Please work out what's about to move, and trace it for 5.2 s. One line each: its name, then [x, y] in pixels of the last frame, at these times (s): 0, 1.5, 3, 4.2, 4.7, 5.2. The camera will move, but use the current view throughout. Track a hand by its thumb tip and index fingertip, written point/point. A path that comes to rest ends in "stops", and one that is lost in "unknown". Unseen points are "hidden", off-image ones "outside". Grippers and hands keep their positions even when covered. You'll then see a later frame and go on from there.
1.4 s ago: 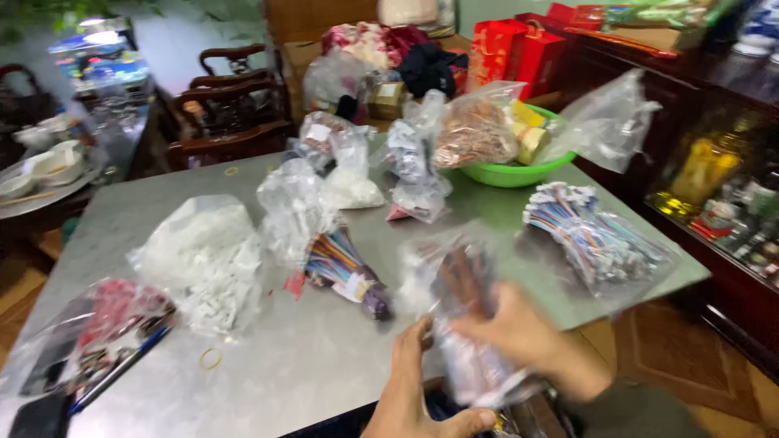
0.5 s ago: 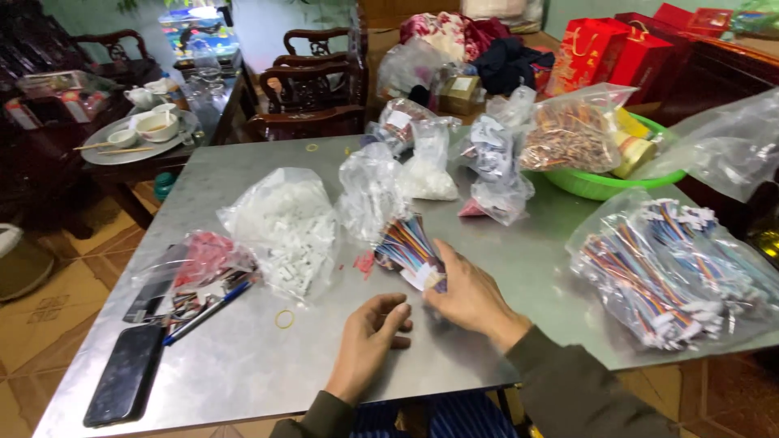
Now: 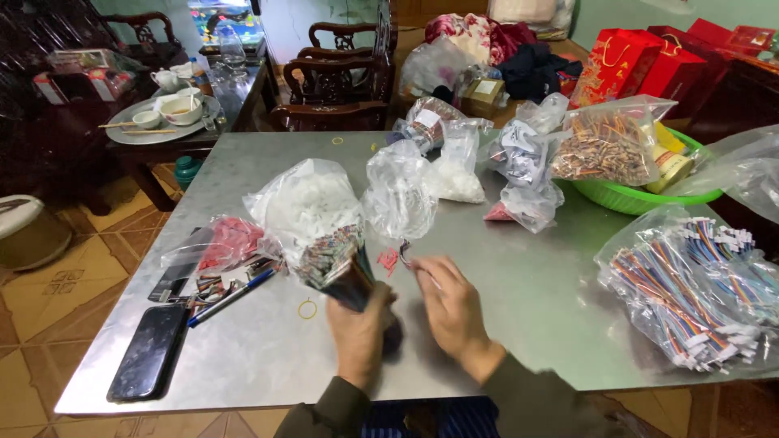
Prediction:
bundle of multicolored wires: [351, 282] [386, 284] [448, 269] [451, 335] [445, 338] [443, 347]
purple paper wrapper: [389, 337] [397, 336] [488, 291] [451, 275] [456, 279] [461, 281]
red paper scraps: [388, 260] [492, 214] stops
white paper label: [405, 255] hidden [528, 224] stops
left hand: [387, 286]/[383, 293] [400, 293]/[393, 278] [388, 290]/[407, 288] [448, 333]/[459, 290] [445, 304]/[458, 321] [453, 310]/[466, 304]
right hand: [421, 273]/[410, 264] [459, 253]/[456, 219] [451, 311]/[454, 272] [469, 289]/[477, 253] [476, 292]/[470, 260] [456, 302]/[485, 314]

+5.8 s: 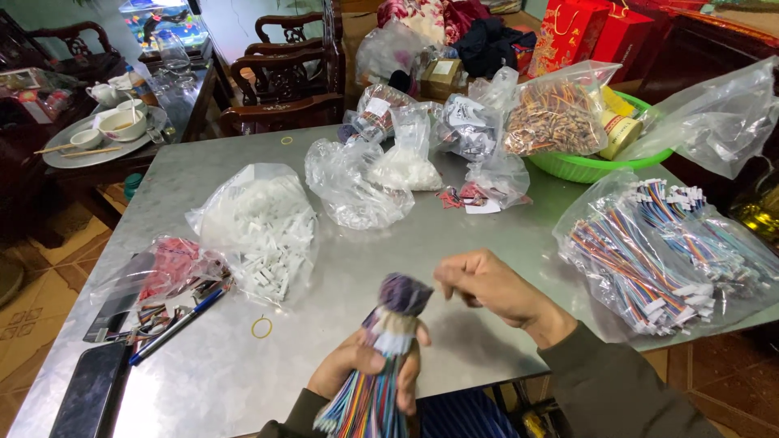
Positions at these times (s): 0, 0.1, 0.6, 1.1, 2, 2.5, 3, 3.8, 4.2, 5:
bundle of multicolored wires: [380, 365] [376, 359] [370, 350] [388, 348] [394, 371] [385, 350] [363, 335] [370, 319] [382, 319] [383, 329]
purple paper wrapper: [403, 296] [391, 288] [382, 280] [401, 279] [426, 303] [395, 282] [344, 276] [343, 265] [368, 261] [391, 241]
yellow rubber band: [404, 313] [393, 305] [388, 295] [410, 276] [425, 263] [424, 247] [355, 291] [259, 353] stops
left hand: [384, 365]/[426, 339] [384, 345]/[418, 321] [373, 330]/[407, 310] [400, 322]/[419, 345] [424, 352]/[430, 335] [406, 322]/[409, 307] [371, 295]/[384, 297] [393, 306]/[388, 284] [401, 318]/[354, 268] [403, 338]/[390, 268]
right hand: [434, 272]/[448, 300] [437, 289]/[450, 306] [413, 275]/[427, 296] [433, 274]/[425, 285] [439, 238]/[433, 246] [444, 231]/[438, 237] [421, 202]/[421, 200] [340, 305]/[329, 251] [376, 239]/[384, 259] [396, 231]/[391, 239]

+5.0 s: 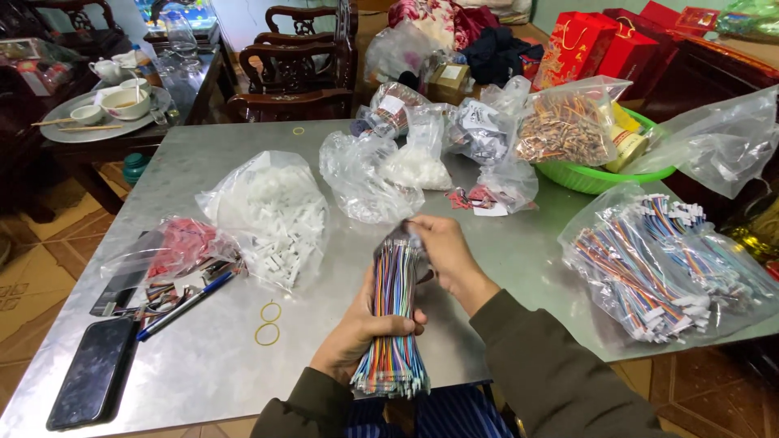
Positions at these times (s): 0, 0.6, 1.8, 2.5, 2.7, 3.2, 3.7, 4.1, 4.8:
bundle of multicolored wires: [393, 316] [385, 313] [390, 311] [389, 309] [389, 310] [390, 309] [389, 307] [388, 311] [379, 310]
purple paper wrapper: [402, 234] [474, 193] [489, 133] [471, 151] [486, 138] hidden hidden hidden [498, 145]
left hand: [414, 325]/[403, 258] [403, 308]/[396, 267] [408, 308]/[401, 267] [408, 309]/[400, 267] [407, 309]/[401, 269] [407, 310]/[401, 270] [407, 309]/[400, 266] [409, 308]/[399, 268] [397, 300]/[389, 278]
right hand: [406, 224]/[402, 232] [478, 211]/[462, 187] [471, 139]/[493, 119] [476, 148]/[458, 141] [482, 149]/[486, 133] [486, 135]/[500, 126] [464, 157]/[471, 126] [492, 172]/[491, 170] [443, 307]/[443, 295]

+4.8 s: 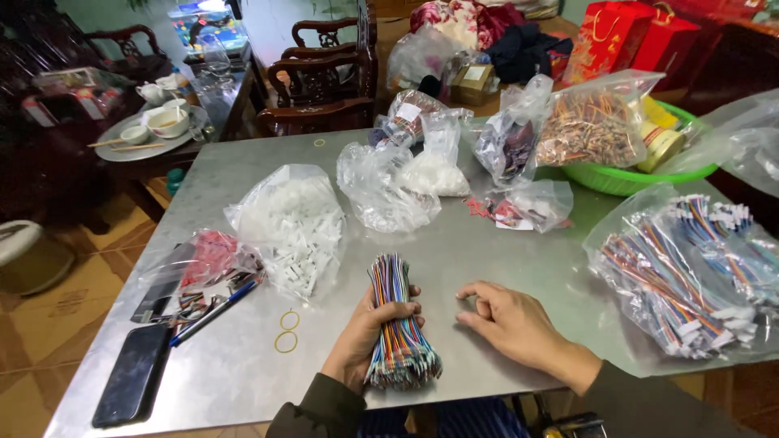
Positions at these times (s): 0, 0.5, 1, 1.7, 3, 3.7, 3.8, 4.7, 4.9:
bundle of multicolored wires: [396, 319] [399, 270] [408, 279] stops
thin strip of blue and orange wires: hidden hidden hidden hidden hidden hidden [432, 272] [448, 255] [448, 247]
left hand: [413, 309]/[406, 287] [419, 265]/[363, 226] [420, 334]/[378, 281] [332, 278]/[320, 257] [255, 323]/[247, 324] [300, 316]/[297, 305] [319, 314]/[318, 310] [278, 321]/[283, 320] [301, 309]/[302, 314]
right hand: [461, 316]/[461, 304] [458, 316]/[453, 289] [462, 321]/[456, 298] [458, 317]/[456, 292] [457, 317]/[456, 295] [441, 295]/[452, 282] [443, 298]/[451, 294] [472, 266]/[475, 271] [467, 282]/[466, 259]

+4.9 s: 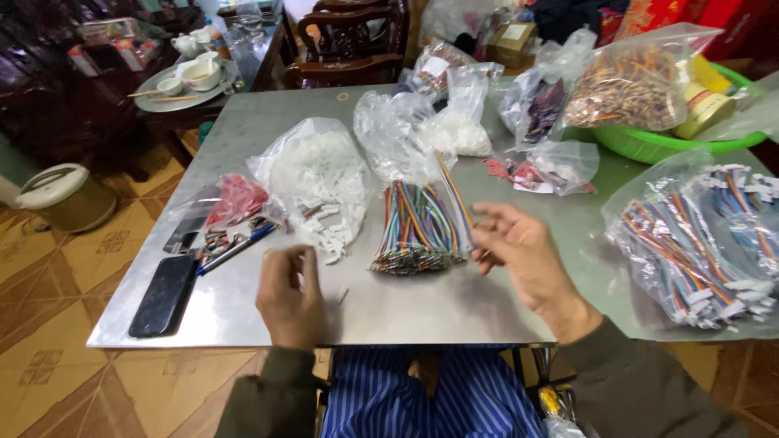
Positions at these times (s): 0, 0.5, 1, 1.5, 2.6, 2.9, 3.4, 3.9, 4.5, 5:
small white plastic connector: [342, 296] [342, 296] [342, 296] [342, 296] [342, 296] [342, 296] [342, 296] [376, 287] [420, 275] [424, 280]
thin strip of blue and orange wires: [455, 201] [433, 241] [444, 265] [456, 263] [456, 351] [466, 357] [442, 291] [464, 268] [445, 282] [449, 284]
left hand: [310, 250]/[311, 254] [436, 293]/[437, 298] [435, 297]/[433, 308] [444, 312]/[441, 320] [438, 299]/[434, 305] [442, 304]/[435, 307] [423, 293]/[420, 305] [341, 293]/[336, 289] [417, 276]/[423, 267] [421, 280]/[426, 270]
right hand: [471, 235]/[473, 214] [436, 287]/[440, 288] [444, 288]/[439, 290] [434, 295]/[440, 303] [432, 316]/[439, 326] [437, 318]/[457, 328] [429, 301]/[435, 313] [453, 280]/[464, 293] [439, 284]/[438, 294] [440, 285]/[439, 296]

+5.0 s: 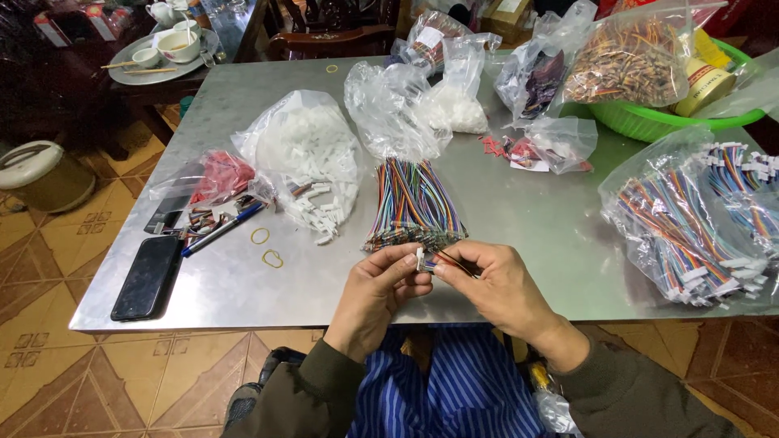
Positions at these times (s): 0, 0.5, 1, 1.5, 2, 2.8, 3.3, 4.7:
left hand: [416, 259]/[422, 249] [417, 260]/[423, 251] [425, 263]/[424, 260] [421, 259]/[422, 271] [422, 262]/[423, 273] [413, 259]/[417, 244] [416, 261]/[421, 249] [423, 266]/[423, 250]

